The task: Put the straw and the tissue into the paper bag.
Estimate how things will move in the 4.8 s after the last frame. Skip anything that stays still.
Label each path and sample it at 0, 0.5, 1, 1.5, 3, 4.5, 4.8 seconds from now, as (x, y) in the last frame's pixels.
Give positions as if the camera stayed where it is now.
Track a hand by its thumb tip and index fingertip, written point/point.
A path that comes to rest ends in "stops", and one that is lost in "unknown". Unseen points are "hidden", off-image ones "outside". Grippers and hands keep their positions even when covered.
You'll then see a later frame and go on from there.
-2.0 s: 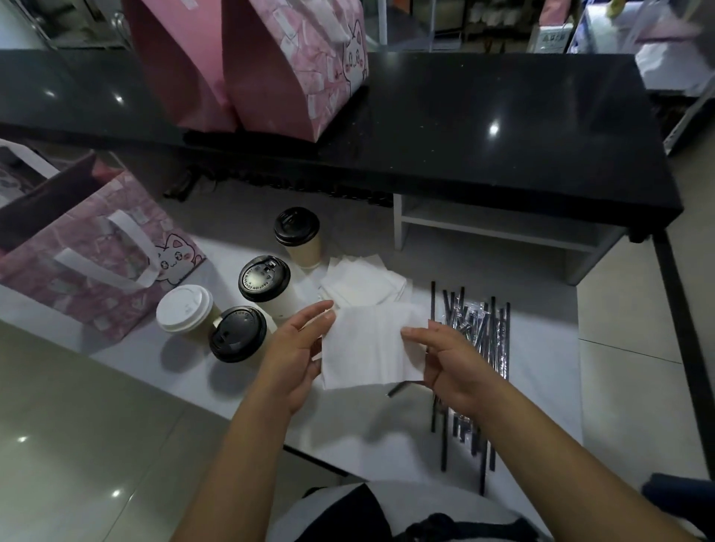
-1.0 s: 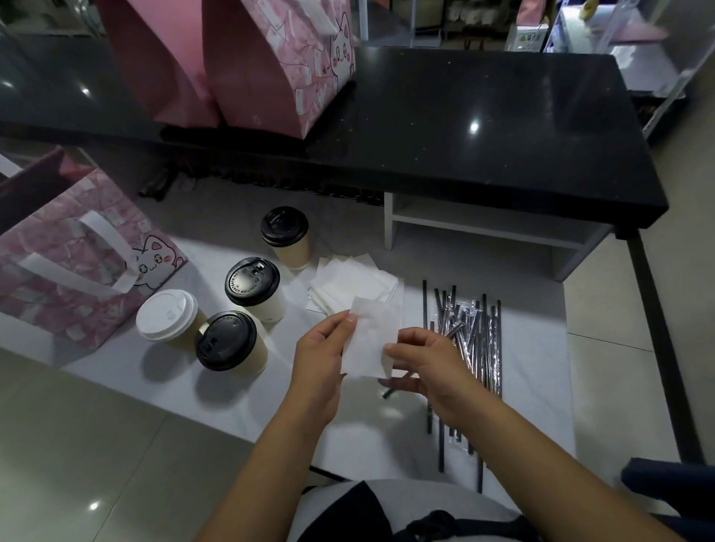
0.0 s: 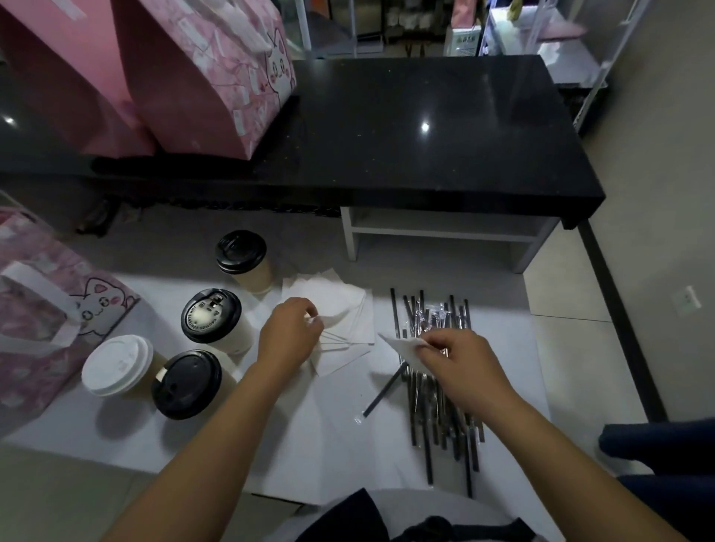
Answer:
white tissue: (411, 352) (359, 336) (383, 342) (470, 363) (502, 408) (467, 392) (475, 372)
pair of wrapped black straws: hidden hidden hidden hidden (411, 360) (313, 376) (446, 366)
left hand: (315, 316)/(315, 314) (329, 314)/(330, 311) (363, 341)/(348, 313) (402, 369)/(391, 351) (401, 381)/(406, 363) (299, 383)/(314, 382) (441, 386)/(432, 369)
right hand: (419, 345)/(411, 354) (379, 321)/(367, 313) (389, 324)/(388, 287) (481, 358)/(474, 357) (514, 403)/(512, 416) (466, 387)/(461, 381) (474, 373)/(466, 357)

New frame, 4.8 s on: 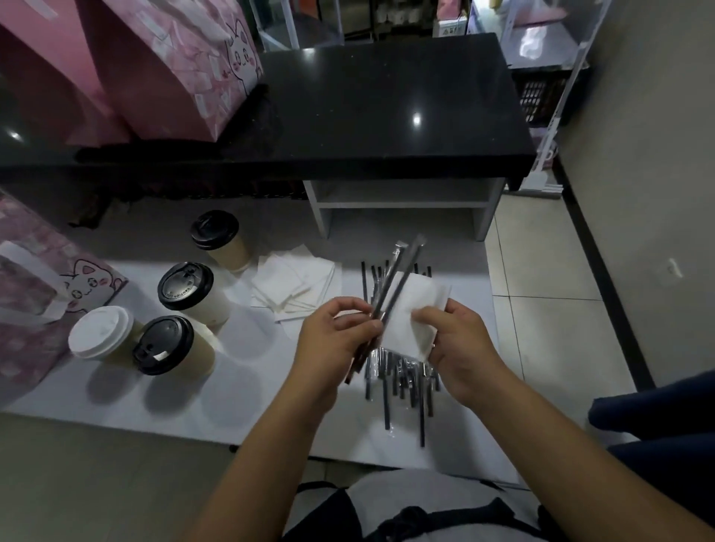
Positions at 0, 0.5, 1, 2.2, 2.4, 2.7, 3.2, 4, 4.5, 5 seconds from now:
white tissue: (413, 316) (449, 325) (476, 346) (271, 443) (136, 477) outside outside outside outside outside
pair of wrapped black straws: (384, 310) (433, 317) (455, 337) (286, 424) (152, 454) outside outside outside hidden hidden
pink cat-print paper bag: (47, 285) (47, 285) (47, 285) (47, 285) (47, 285) (47, 285) (47, 285) (34, 298) (72, 292) (77, 290)
left hand: (380, 328)/(371, 313) (425, 341)/(428, 326) (448, 355)/(441, 336) (266, 437)/(260, 390) (138, 468)/(136, 445) outside outside outside outside outside
right hand: (412, 317)/(406, 304) (439, 311)/(435, 307) (460, 328)/(457, 318) (265, 427)/(270, 405) (143, 447)/(145, 450) outside outside outside outside outside

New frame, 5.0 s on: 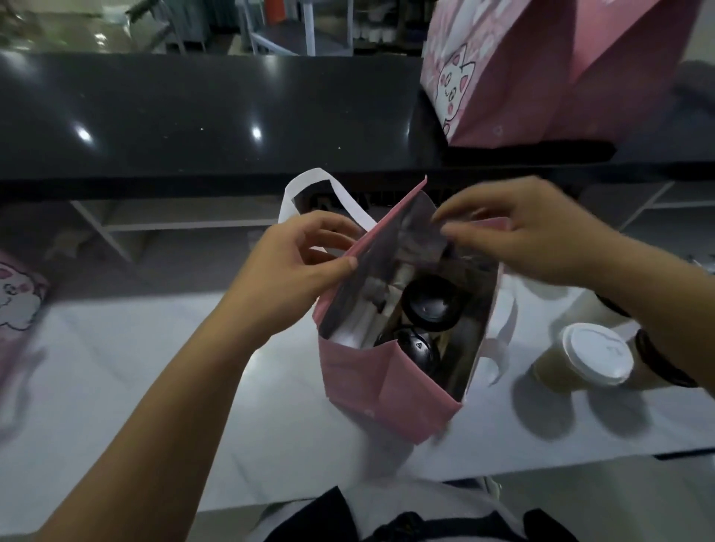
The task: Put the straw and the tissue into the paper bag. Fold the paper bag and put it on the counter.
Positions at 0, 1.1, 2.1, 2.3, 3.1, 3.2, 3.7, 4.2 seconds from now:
pink cat-print paper bag: (408, 318) (395, 329) (372, 322) (374, 323) (369, 335) (369, 327) (346, 343) (326, 354)
left hand: (359, 259)/(364, 234) (489, 433)/(384, 368) (356, 342)/(336, 322) (321, 309)/(319, 292) (264, 261)/(252, 234) (260, 265)/(260, 236) (206, 277)/(229, 269) (200, 308)/(216, 295)
right hand: (449, 224)/(435, 217) (530, 251)/(464, 263) (463, 263)/(440, 256) (454, 237)/(430, 239) (446, 231)/(432, 224) (437, 233)/(431, 225) (406, 249)/(381, 235) (393, 322)/(375, 303)

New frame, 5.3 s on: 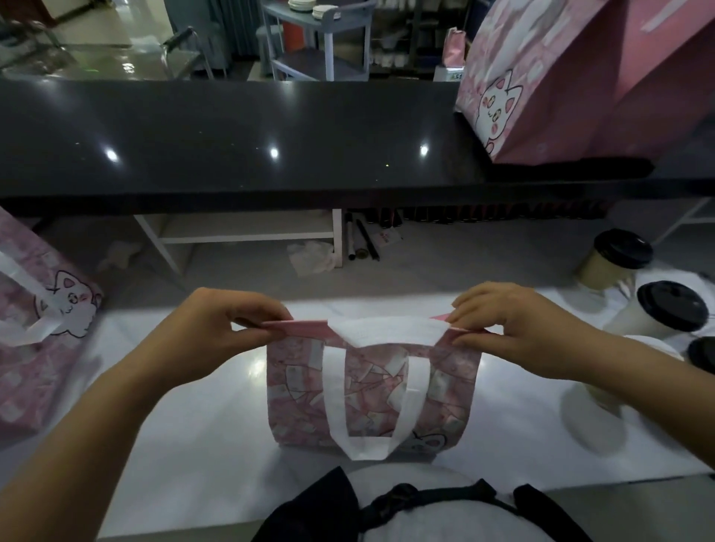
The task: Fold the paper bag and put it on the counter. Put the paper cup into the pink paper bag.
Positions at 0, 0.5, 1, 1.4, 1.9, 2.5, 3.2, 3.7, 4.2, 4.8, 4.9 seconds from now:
pink cat-print paper bag: (372, 386) (398, 357) (414, 361) (424, 341) (432, 268) (439, 95) (454, 68) (405, 105) stops
left hand: (277, 337)/(295, 322) (353, 373)/(353, 340) (378, 423)/(347, 350) (383, 408)/(387, 366) (398, 357)/(394, 299) (414, 122)/(361, 102) (428, 91)/(398, 81) (384, 176)/(338, 130) outside/(79, 527) outside outside
right hand: (453, 340)/(441, 333) (454, 261)/(449, 242) (433, 471)/(467, 372) (456, 416)/(469, 365) (485, 350)/(485, 299) (487, 144)/(485, 106) (455, 132)/(514, 59) (433, 196)/(437, 141) (269, 443)/(232, 375) outside outside

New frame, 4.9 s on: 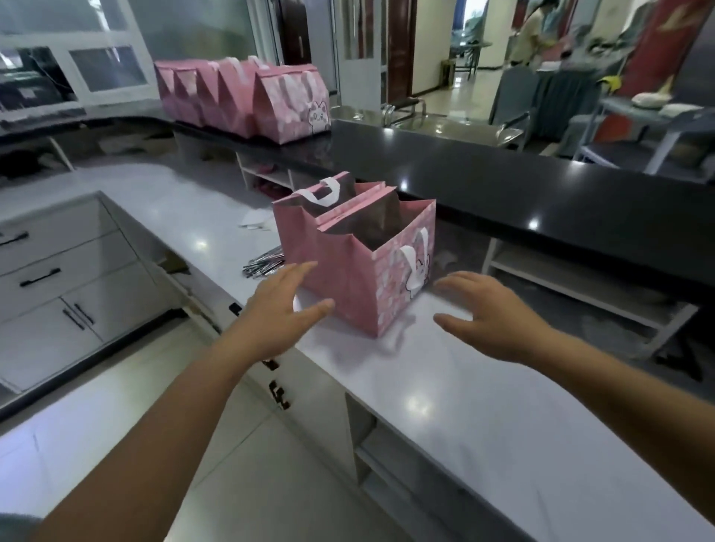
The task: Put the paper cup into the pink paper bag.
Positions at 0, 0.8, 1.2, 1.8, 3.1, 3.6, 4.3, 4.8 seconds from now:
pink cat-print paper bag: (378, 263) (372, 262) (379, 259) (429, 336) outside outside outside outside
left hand: (331, 298)/(317, 259) (346, 208)/(364, 195) (351, 206)/(365, 204) (401, 269)/(420, 250) outside outside outside outside
right hand: (433, 316)/(434, 283) (403, 237)/(396, 235) (409, 246)/(408, 247) (497, 345)/(488, 332) outside outside unknown

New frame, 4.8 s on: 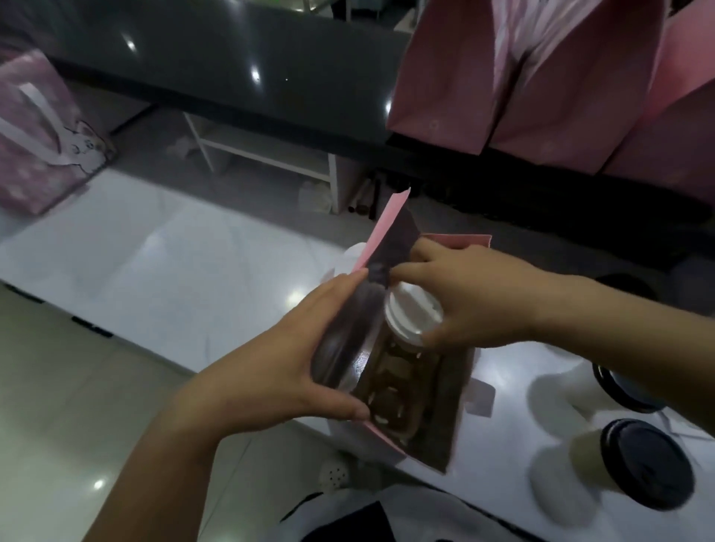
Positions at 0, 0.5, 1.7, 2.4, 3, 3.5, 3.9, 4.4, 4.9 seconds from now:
pink cat-print paper bag: (402, 341) (398, 341) (413, 351) (420, 349) (400, 345) (375, 334) (376, 337) stops
brown paper cup with white lid: (416, 315) (407, 328) (417, 322) stops
brown paper cup with black lid: hidden hidden (612, 306) (605, 306) (560, 239) (416, 345) (394, 379) (396, 385) (390, 393)
left hand: (373, 416)/(370, 267) (364, 413)/(366, 267) (374, 290)/(406, 277) (375, 379)/(403, 288) (359, 431)/(396, 287) (326, 434)/(364, 288) (322, 432)/(370, 291) (318, 428)/(362, 289) (317, 428)/(365, 288)
right hand: (410, 344)/(380, 279) (421, 334)/(376, 291) (614, 299)/(624, 266) (604, 305)/(626, 281) (560, 268)/(574, 174) (371, 383)/(365, 294) (377, 393)/(361, 330) (383, 388)/(364, 335) (376, 388)/(366, 362)

